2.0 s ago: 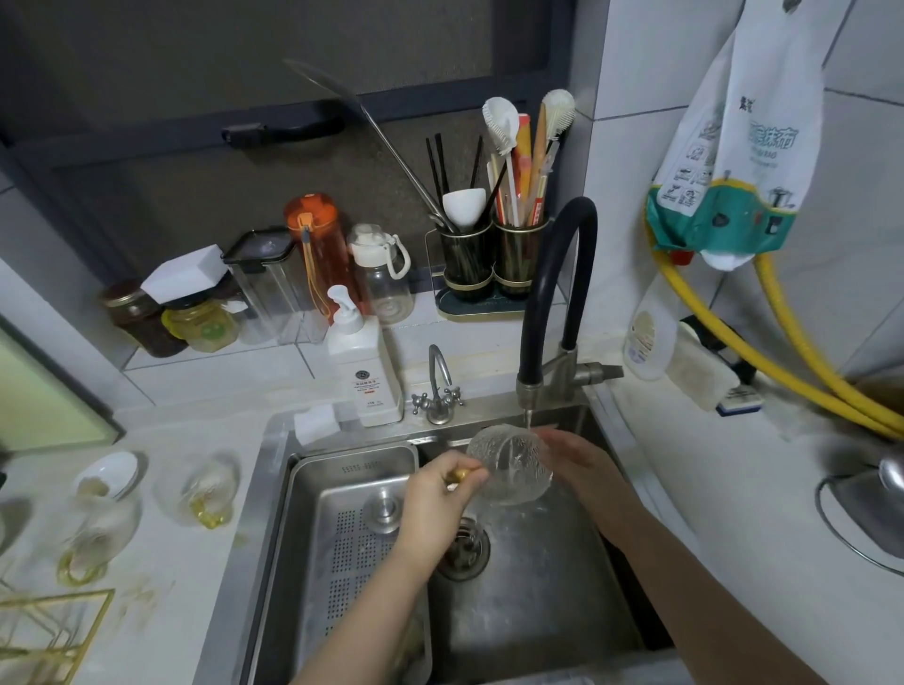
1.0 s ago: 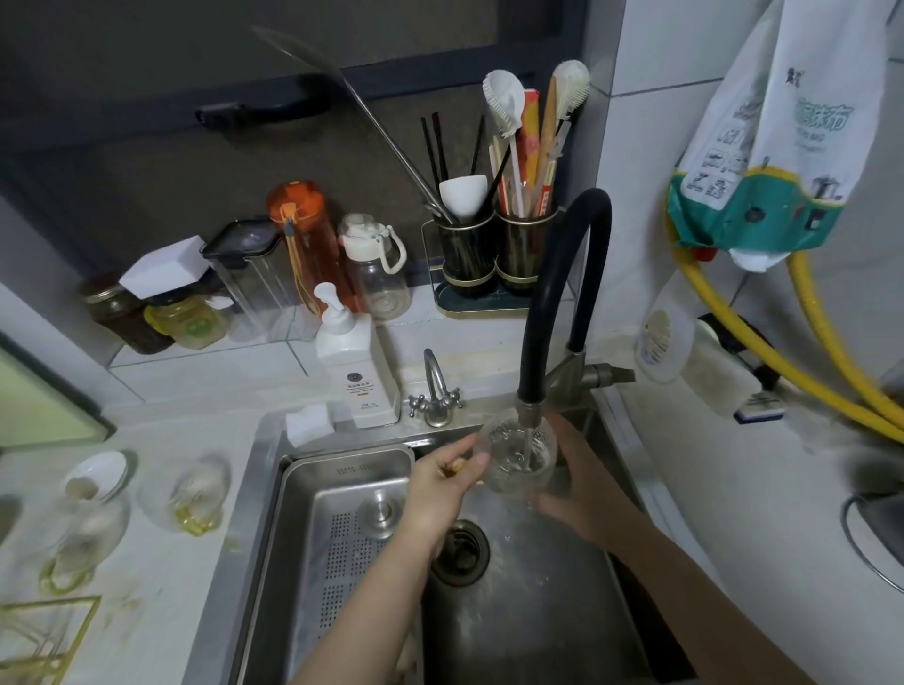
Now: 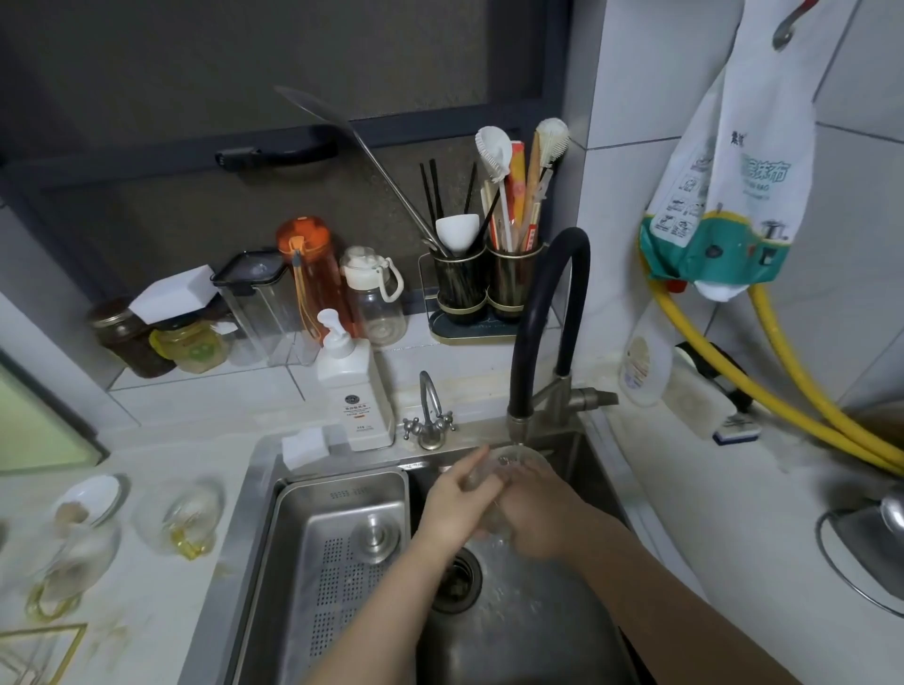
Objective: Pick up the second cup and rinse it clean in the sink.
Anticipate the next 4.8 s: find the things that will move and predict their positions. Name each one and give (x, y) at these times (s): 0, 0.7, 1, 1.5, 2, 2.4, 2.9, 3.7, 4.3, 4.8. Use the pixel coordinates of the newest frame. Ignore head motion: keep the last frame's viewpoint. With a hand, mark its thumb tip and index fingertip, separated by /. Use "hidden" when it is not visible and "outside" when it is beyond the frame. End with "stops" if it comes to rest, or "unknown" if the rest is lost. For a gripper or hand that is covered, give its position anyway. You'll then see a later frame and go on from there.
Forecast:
textured glass cup with yellow handle: (511, 476) (515, 476) (519, 476) (512, 472) (511, 480) (512, 480) (509, 485) (497, 486) (508, 501) (527, 503)
left hand: (507, 473)/(492, 441) (513, 455)/(499, 441) (509, 457)/(499, 443) (496, 457)/(491, 443) (506, 458)/(496, 447) (505, 457)/(500, 450) (497, 467)/(495, 460) (483, 456)/(483, 458) (505, 499)/(493, 465) (519, 469)/(475, 427)
right hand: (506, 518)/(479, 482) (509, 523)/(488, 500) (513, 525)/(495, 505) (501, 515)/(475, 465) (472, 519)/(471, 481) (466, 506)/(476, 475) (460, 521)/(463, 480) (483, 532)/(474, 493) (502, 517)/(508, 476) (531, 484)/(539, 456)

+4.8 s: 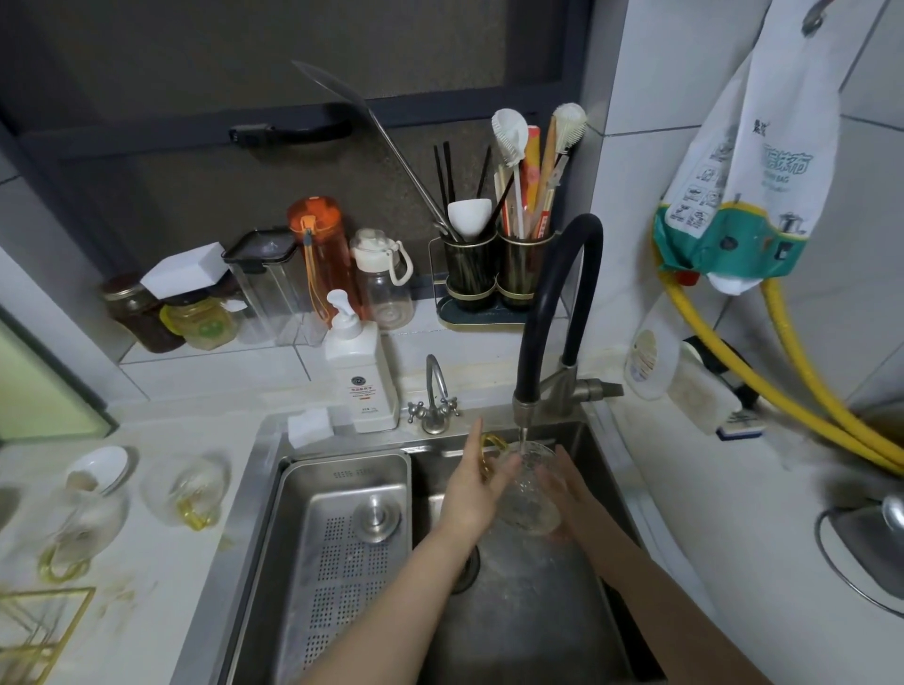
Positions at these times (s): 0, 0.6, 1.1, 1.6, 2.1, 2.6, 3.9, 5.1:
textured glass cup with yellow handle: (528, 487) (502, 460) (539, 466) (521, 470) (515, 481) (524, 464) (524, 505) (517, 554)
left hand: (523, 454)/(479, 411) (502, 449)/(482, 413) (492, 429)/(491, 442) (475, 461)/(475, 468) (469, 483)/(476, 472) (484, 470)/(486, 456) (501, 505)/(491, 471) (499, 541)/(511, 529)
right hand: (534, 469)/(542, 442) (508, 431)/(497, 436) (527, 488)/(544, 445) (524, 510)/(530, 482) (512, 517)/(520, 437) (571, 432)/(575, 401) (536, 519)/(530, 483) (512, 541)/(529, 516)

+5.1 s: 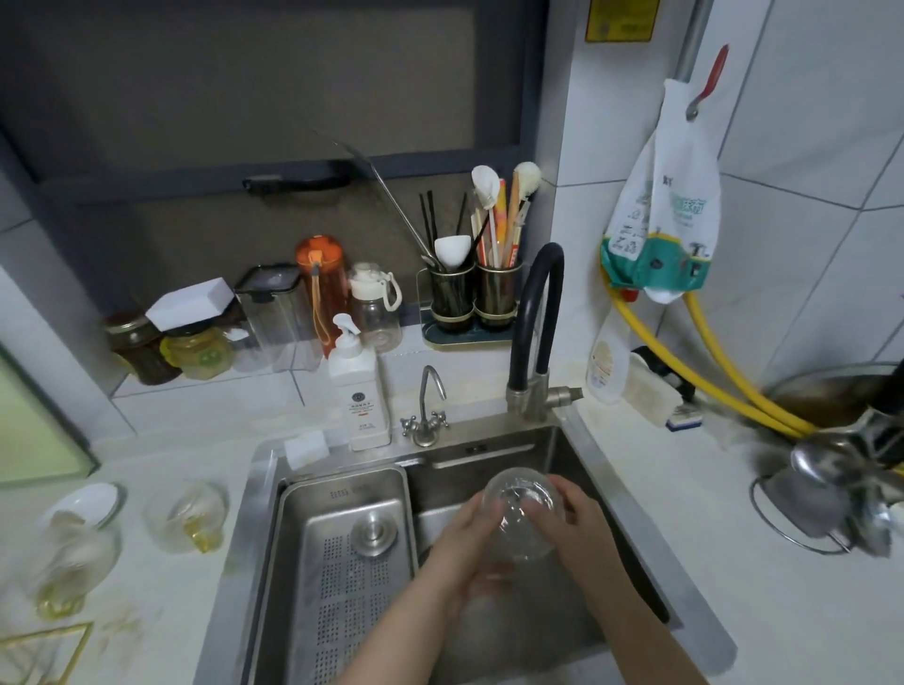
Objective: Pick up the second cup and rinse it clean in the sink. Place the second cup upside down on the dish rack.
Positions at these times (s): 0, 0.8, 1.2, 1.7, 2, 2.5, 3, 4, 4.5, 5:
textured glass cup with yellow handle: (523, 513) (450, 537) (197, 675) outside outside outside outside outside stops
left hand: (508, 502)/(515, 495) (447, 565)/(417, 536) outside outside outside outside outside outside outside outside
right hand: (518, 501)/(528, 483) (453, 557)/(466, 505) outside/(195, 623) outside outside outside outside outside outside outside

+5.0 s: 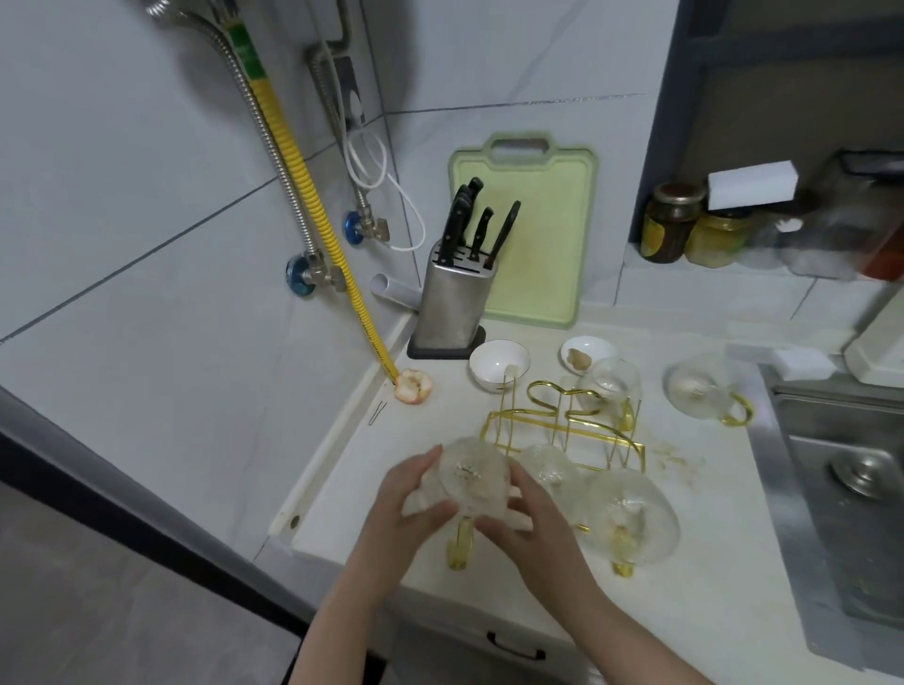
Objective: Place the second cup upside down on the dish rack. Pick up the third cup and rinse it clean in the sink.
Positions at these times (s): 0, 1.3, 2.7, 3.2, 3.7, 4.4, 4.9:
textured glass cup with yellow handle: (470, 480) outside outside outside outside outside outside
left hand: (456, 502)/(442, 448) outside outside outside outside outside outside
right hand: (471, 514)/(494, 455) outside outside outside outside outside outside

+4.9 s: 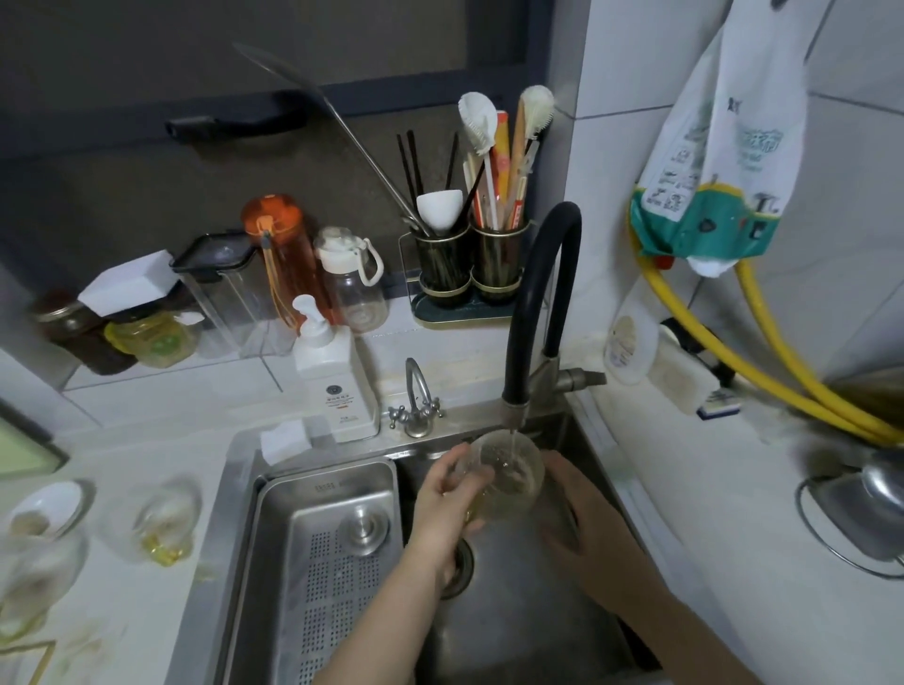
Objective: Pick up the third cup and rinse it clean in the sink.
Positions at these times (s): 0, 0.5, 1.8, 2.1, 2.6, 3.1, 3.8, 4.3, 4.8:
left hand: (492, 470)/(473, 445) (473, 461)/(459, 442) (496, 438)/(495, 422) (506, 442)/(506, 428) (505, 454)/(507, 440) (492, 441)/(493, 425) (495, 449)/(494, 434) stops
right hand: (531, 519)/(531, 453) (484, 504)/(459, 471) (490, 518)/(476, 473) (480, 504)/(479, 456) (478, 505)/(487, 474) (468, 504)/(467, 464) (476, 513)/(469, 460) (470, 515)/(473, 477) (477, 533)/(470, 495)

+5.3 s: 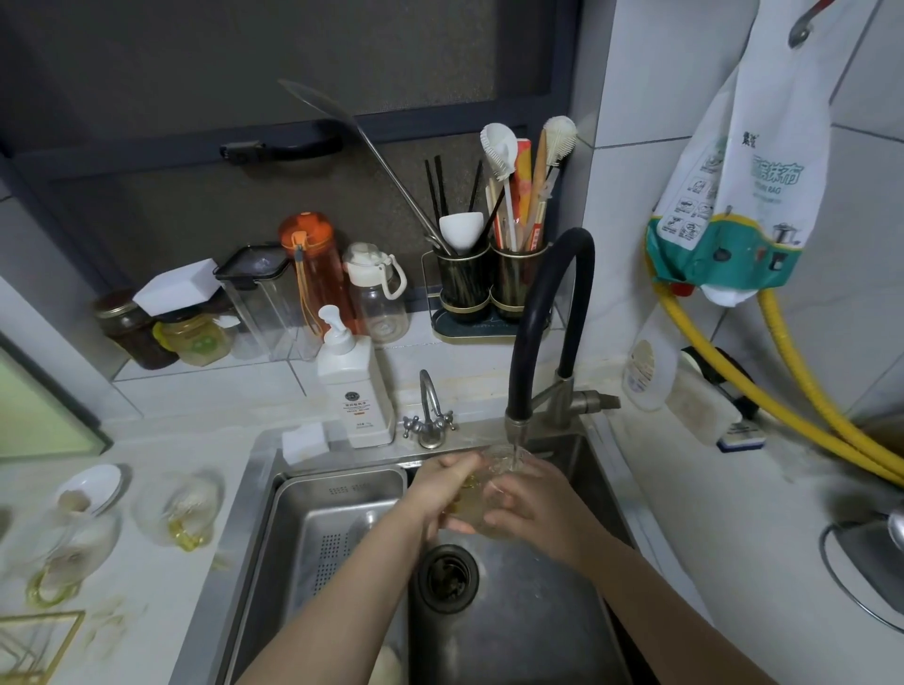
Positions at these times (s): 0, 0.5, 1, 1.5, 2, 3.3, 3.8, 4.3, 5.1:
textured glass cup with yellow handle: (494, 489) (503, 511) (506, 501) (508, 480) (510, 499) (513, 477) (516, 491) (510, 484) (500, 476)
left hand: (493, 460)/(492, 467) (493, 484)/(492, 485) (518, 480)/(497, 459) (500, 452)/(482, 423) (526, 463)/(484, 463) (529, 518)/(505, 420) (538, 541)/(525, 443) (525, 523)/(504, 429) (514, 505)/(506, 424)
right hand: (481, 516)/(487, 501) (498, 500)/(505, 466) (523, 457)/(512, 454) (527, 458)/(511, 438) (523, 477)/(512, 459) (507, 479)/(489, 467) unknown

